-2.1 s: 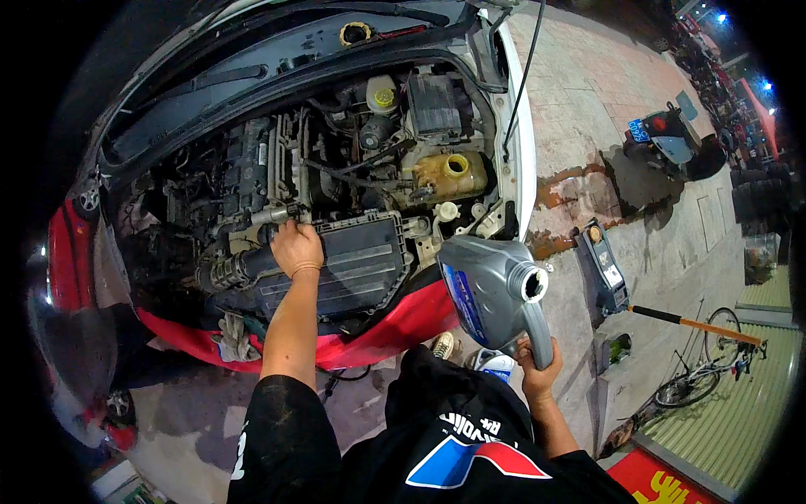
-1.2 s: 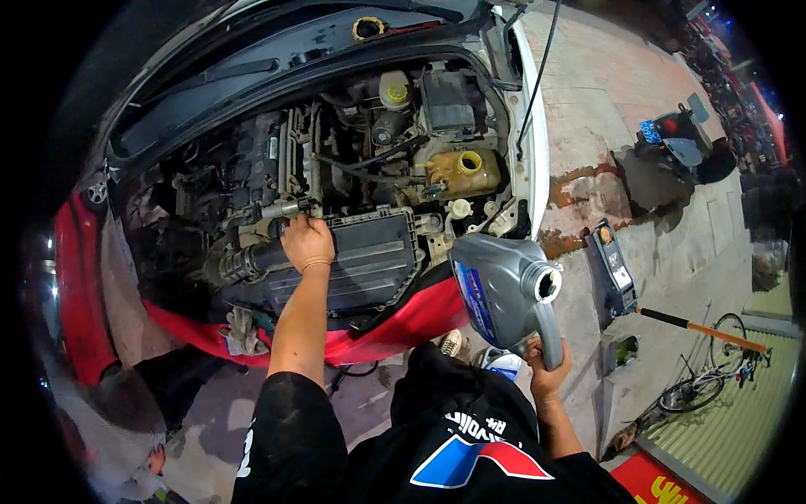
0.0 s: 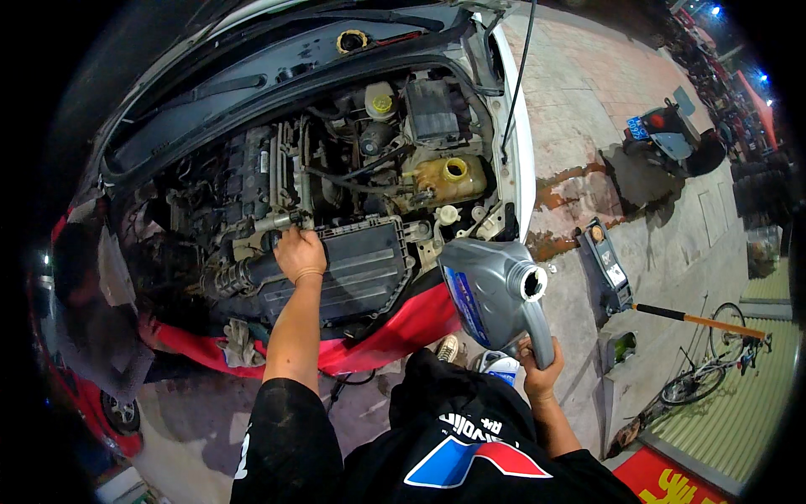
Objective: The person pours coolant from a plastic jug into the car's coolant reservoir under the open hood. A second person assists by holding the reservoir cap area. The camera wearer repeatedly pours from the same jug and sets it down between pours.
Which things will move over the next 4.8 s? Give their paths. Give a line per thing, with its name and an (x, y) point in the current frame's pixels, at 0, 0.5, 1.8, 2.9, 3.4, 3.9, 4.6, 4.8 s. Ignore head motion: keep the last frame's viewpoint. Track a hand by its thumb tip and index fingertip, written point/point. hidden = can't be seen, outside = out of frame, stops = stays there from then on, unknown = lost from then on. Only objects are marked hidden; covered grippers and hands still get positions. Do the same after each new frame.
left hand: (303, 230)/(297, 231) (303, 230)/(296, 230) (371, 211)/(371, 207) (369, 213)/(365, 213) (375, 202)/(376, 193) (340, 180)/(341, 174) (351, 205)/(341, 199) (342, 208)/(333, 207)
right hand: (524, 348)/(529, 345) (519, 350)/(525, 346) (516, 358)/(522, 353) (513, 373)/(523, 359) (516, 367)/(527, 358) (519, 366)/(531, 359) (514, 349)/(523, 341) (513, 350)/(523, 343)

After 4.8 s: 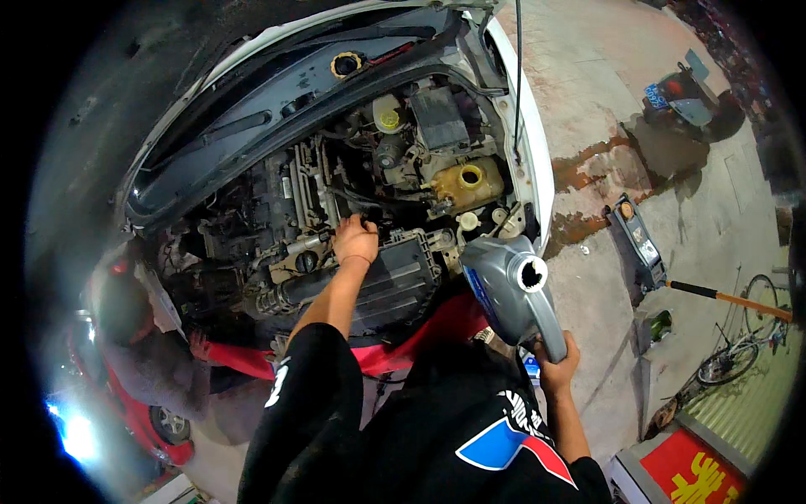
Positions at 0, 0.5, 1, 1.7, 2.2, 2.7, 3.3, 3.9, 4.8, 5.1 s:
grey plastic coolant jug with blue label: (508, 290) (514, 284) (543, 272) (514, 280) (520, 273) (499, 276) (510, 279) (513, 265) (505, 254) (504, 250)
left hand: (367, 224)/(359, 222) (373, 216)/(365, 219) (375, 215)/(368, 217) (458, 265)/(460, 251) (476, 285)/(467, 268) (463, 282)/(456, 263) (469, 289)/(461, 271) (474, 245)/(466, 246) (460, 225)/(456, 231) (459, 220)/(454, 226)
right hand: (538, 347)/(547, 339) (549, 324)/(560, 319) (569, 283)/(579, 280) (496, 294)/(509, 285) (469, 307)/(474, 283) (528, 301)/(513, 304) (547, 283)/(530, 269) (567, 272)/(545, 254) (566, 265)/(543, 248) (566, 263)/(542, 247)

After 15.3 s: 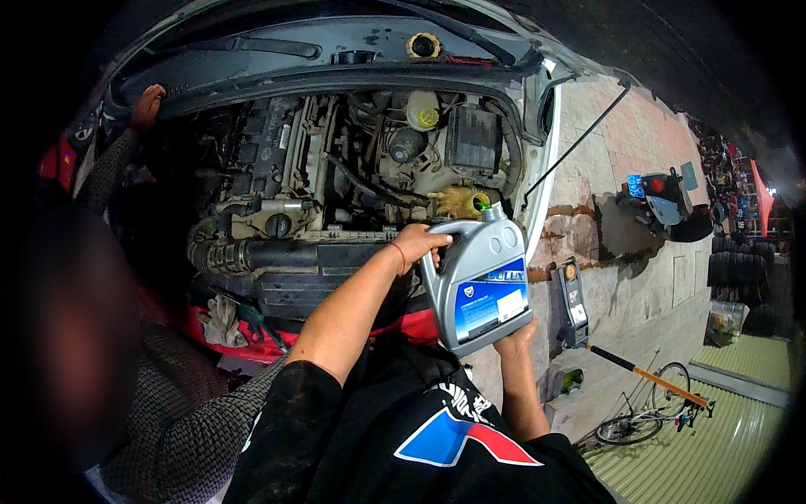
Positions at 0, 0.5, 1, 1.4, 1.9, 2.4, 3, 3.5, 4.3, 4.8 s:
left hand: (452, 240)/(445, 244) (452, 240)/(445, 244) (452, 240)/(444, 245) (452, 240)/(444, 244) (452, 240)/(443, 245) (452, 240)/(444, 245) (452, 239)/(444, 245) (453, 240)/(445, 244) (451, 240)/(444, 243) (477, 277)/(474, 269)

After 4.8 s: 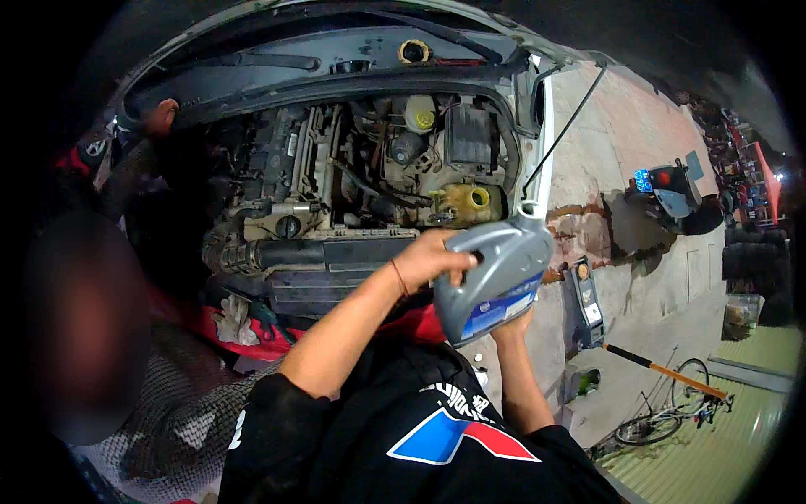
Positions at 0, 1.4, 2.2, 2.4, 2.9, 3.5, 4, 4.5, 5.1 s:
grey plastic coolant jug with blue label: (495, 277) (499, 316) stops
left hand: (477, 264)/(475, 258) (467, 351)/(462, 344) (384, 300)/(382, 308) stops
right hand: (530, 289)/(514, 271) (491, 361)/(493, 356) (490, 368)/(493, 361) stops

